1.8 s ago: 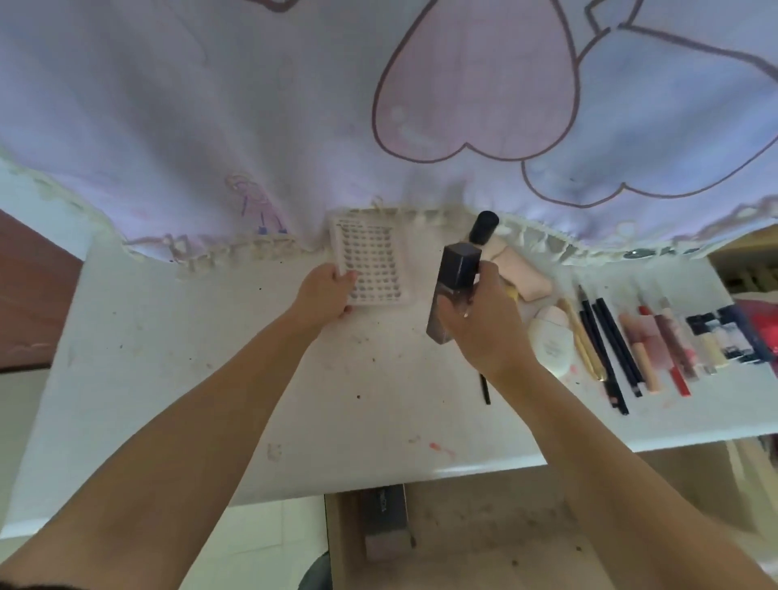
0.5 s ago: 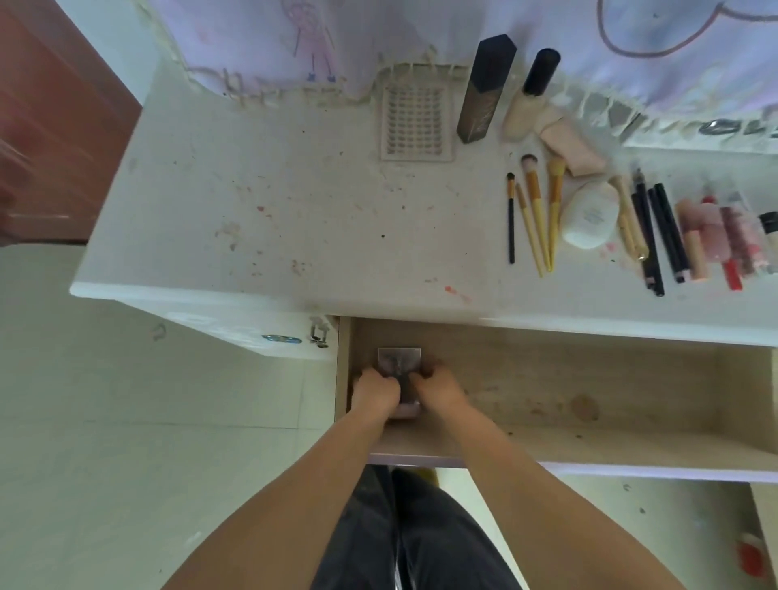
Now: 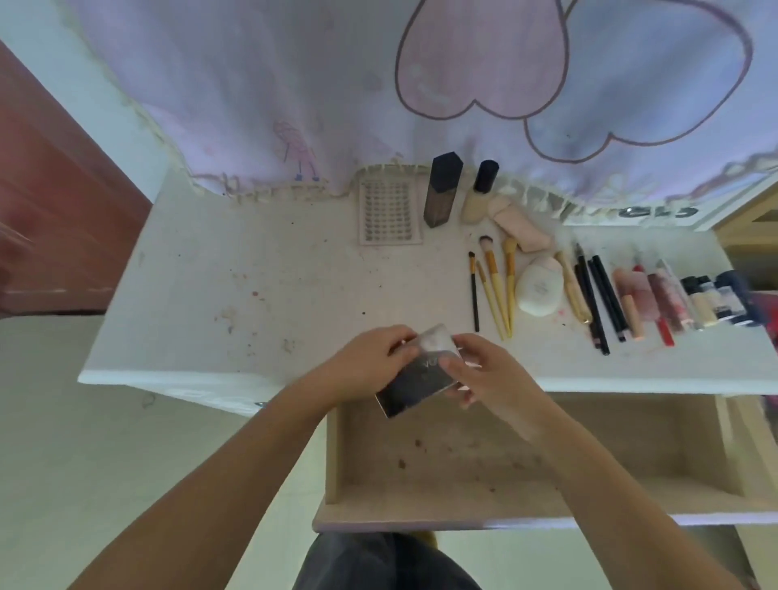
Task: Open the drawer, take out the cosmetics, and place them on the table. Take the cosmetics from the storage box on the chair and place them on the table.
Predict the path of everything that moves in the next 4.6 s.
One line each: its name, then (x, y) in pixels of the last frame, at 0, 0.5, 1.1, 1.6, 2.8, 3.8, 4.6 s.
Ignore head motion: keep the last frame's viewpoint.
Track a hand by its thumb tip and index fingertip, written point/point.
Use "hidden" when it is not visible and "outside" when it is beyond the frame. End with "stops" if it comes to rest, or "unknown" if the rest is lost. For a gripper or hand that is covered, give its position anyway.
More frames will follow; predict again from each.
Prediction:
gray rectangular makeup palette: (417, 372) (426, 268) (414, 273) stops
wooden drawer with lilac front: (541, 468) (541, 468) (541, 468) (541, 462) (532, 403) (537, 424) (537, 424)
left hand: (417, 341)/(423, 338) (422, 287)/(415, 243) (459, 380)/(451, 364) (421, 503)/(423, 505) (413, 410)/(400, 393) (558, 349)/(538, 302) outside
right hand: (438, 356)/(433, 348) (438, 265)/(450, 263) (524, 364)/(516, 370) (644, 503)/(641, 512) (639, 409)/(612, 392) (628, 369)/(644, 321) outside

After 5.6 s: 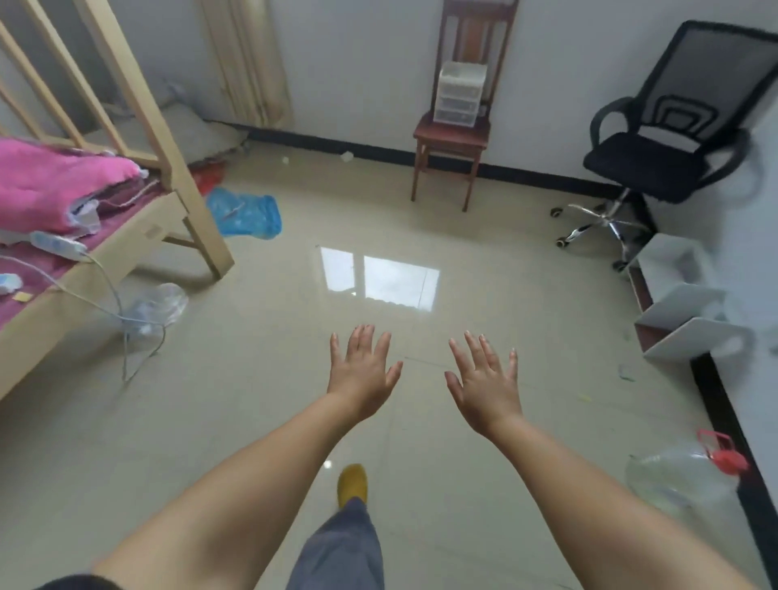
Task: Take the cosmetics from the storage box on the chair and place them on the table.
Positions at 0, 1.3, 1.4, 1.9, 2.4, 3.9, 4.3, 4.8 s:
small pink square blush compact: hidden hidden hidden hidden (455, 45) hidden hidden (429, 79)
small round cosmetic jar: hidden hidden hidden (450, 70) (450, 70) (457, 62) (459, 56) (436, 76)
small translucent white case: hidden hidden hidden hidden (455, 48) hidden (447, 60) (422, 77)
left hand: (397, 358)/(384, 327) (472, 113)/(464, 103) (468, 102)/(461, 92) (461, 67)/(457, 61) (456, 59)/(455, 58) (443, 87)/(446, 84) (446, 64)/(446, 64) (428, 83)/(421, 82)
right hand: (449, 369)/(453, 337) (501, 113)/(501, 104) (497, 102)/(498, 94) (488, 69)/(490, 63) (475, 55)/(474, 52) (458, 65)/(455, 62) (460, 59)/(458, 57) (438, 76)/(428, 76)

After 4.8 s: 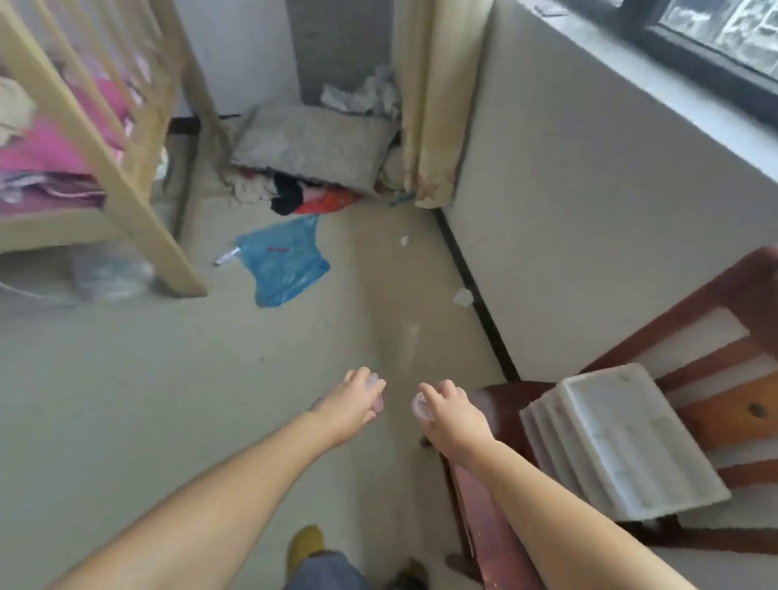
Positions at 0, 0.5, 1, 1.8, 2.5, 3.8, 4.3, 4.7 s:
small pink square blush compact: (378, 401) outside outside outside outside hidden hidden hidden
small round cosmetic jar: (422, 406) (0, 515) outside outside outside hidden hidden hidden
small translucent white case: (374, 381) outside outside hidden hidden hidden hidden hidden
left hand: (372, 404)/(379, 383) outside outside outside outside unknown
right hand: (430, 414)/(423, 386) (19, 518)/(3, 488) outside outside outside unknown

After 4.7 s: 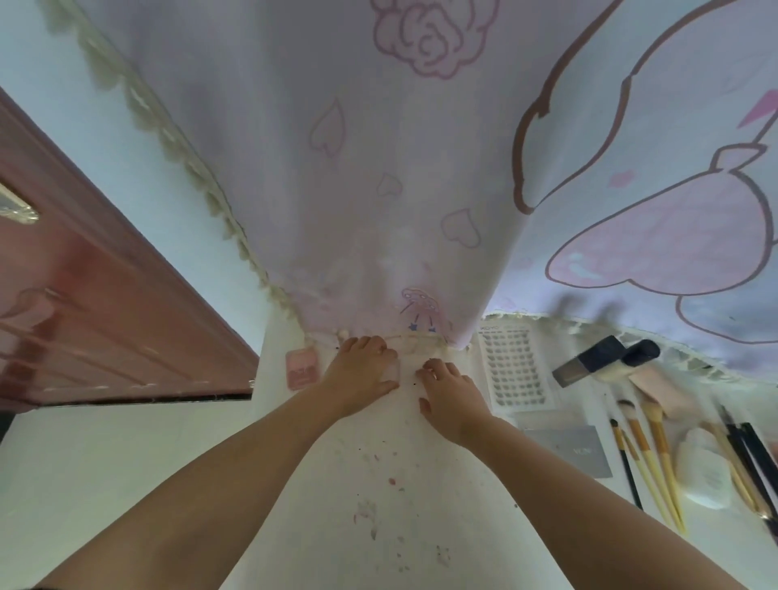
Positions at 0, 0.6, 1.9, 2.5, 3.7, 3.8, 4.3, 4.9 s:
small translucent white case: (391, 364) (372, 396) hidden hidden hidden hidden hidden hidden
left hand: (399, 377)/(395, 348) outside/(519, 533) unknown
right hand: (421, 393)/(417, 368) outside/(585, 572) unknown

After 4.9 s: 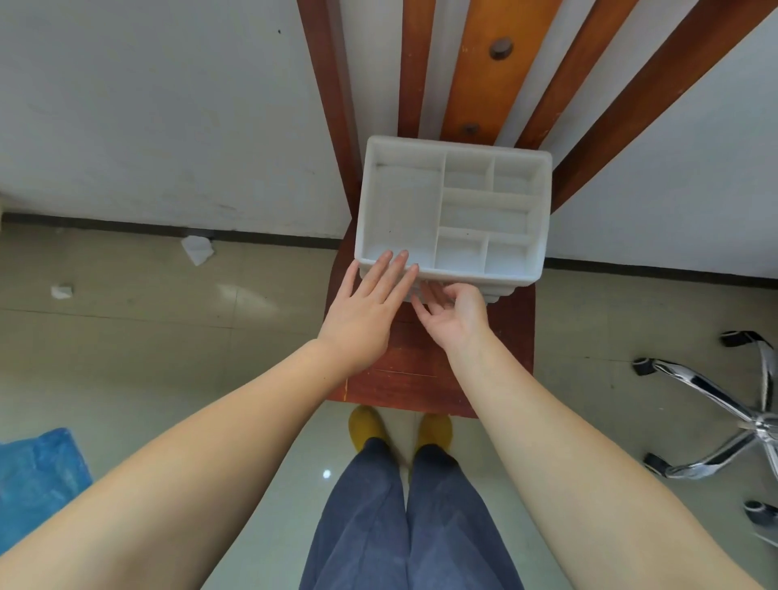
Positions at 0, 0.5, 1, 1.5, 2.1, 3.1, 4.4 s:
clear plastic organizer drawer: (447, 287) (451, 320) (440, 330) (440, 330) (440, 330) hidden hidden
pink oval compact: hidden (415, 292) hidden hidden (400, 411) (314, 345) hidden
clear square eyeshadow case: hidden (464, 303) (464, 303) (450, 309) (462, 424) (378, 329) hidden
left hand: (379, 310)/(410, 258) (370, 309)/(413, 254) (386, 330)/(418, 301) (410, 304)/(409, 277) (413, 430)/(403, 367) (339, 365)/(296, 289) unknown
right hand: (439, 296)/(433, 278) (430, 372)/(427, 342) (430, 363)/(415, 370) (457, 324)/(452, 292) (454, 429)/(454, 375) (384, 343)/(369, 286) unknown

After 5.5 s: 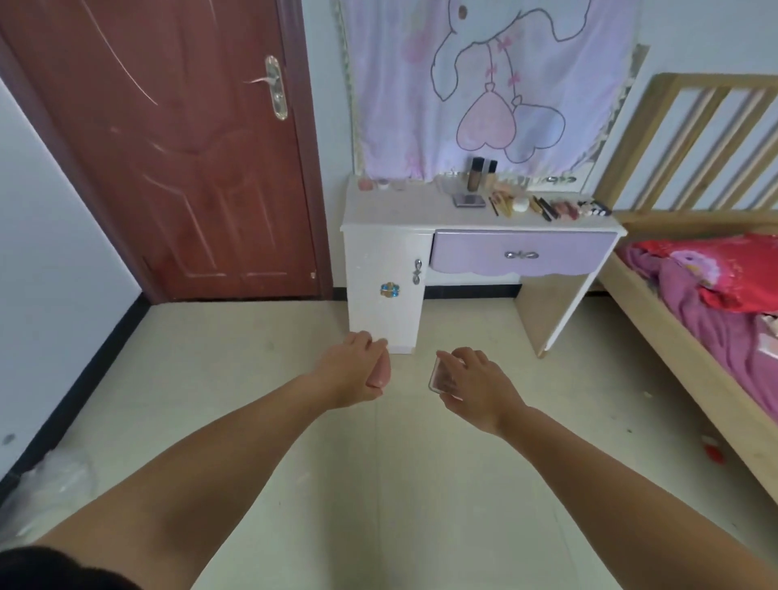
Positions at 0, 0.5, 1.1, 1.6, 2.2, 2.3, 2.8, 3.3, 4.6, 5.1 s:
pink oval compact: (379, 370) (385, 234) (366, 193) (366, 195) (361, 192) (361, 192) hidden hidden hidden hidden
clear square eyeshadow case: (442, 377) (420, 237) (383, 191) (379, 196) (382, 194) (382, 194) hidden hidden hidden hidden
left hand: (383, 387)/(386, 335) (389, 247)/(386, 215) (369, 203)/(368, 187) (369, 205)/(371, 191) (432, 181)/(433, 186) (452, 193)/(453, 202) (506, 343)/(541, 343) outside unknown
right hand: (442, 392)/(438, 352) (419, 245)/(416, 224) (384, 198)/(383, 190) (378, 202)/(378, 196) (444, 177)/(460, 182) (464, 197)/(479, 210) (509, 377)/(515, 413) outside unknown

